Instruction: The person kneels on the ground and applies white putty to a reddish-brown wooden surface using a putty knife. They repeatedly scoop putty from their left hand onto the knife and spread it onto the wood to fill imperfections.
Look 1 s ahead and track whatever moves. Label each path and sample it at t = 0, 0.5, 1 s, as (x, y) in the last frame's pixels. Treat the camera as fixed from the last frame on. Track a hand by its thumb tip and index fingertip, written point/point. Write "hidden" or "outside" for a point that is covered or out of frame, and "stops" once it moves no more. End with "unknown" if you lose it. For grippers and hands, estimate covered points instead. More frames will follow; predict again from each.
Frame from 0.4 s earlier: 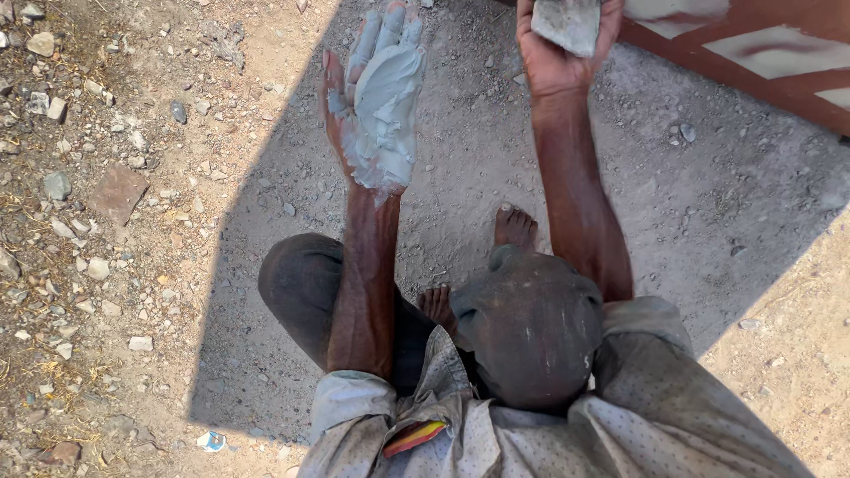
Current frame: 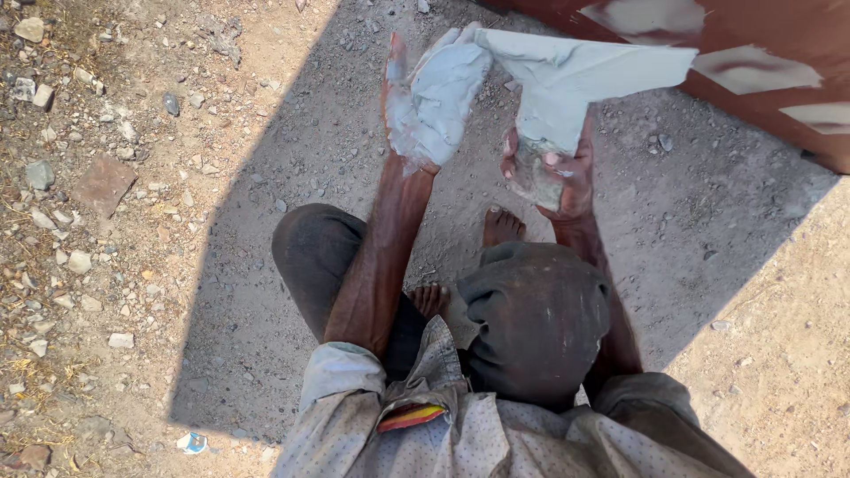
putty-coated putty knife: (558, 104) (561, 119) (595, 154)
lump of white putty: (442, 96) (432, 83) (471, 93)
left hand: (392, 46)/(452, 29) (359, 35)/outside (400, 41)/(491, 5)
right hand: (537, 161)/(535, 100) (554, 168)/(556, 114) (610, 187)/(585, 154)

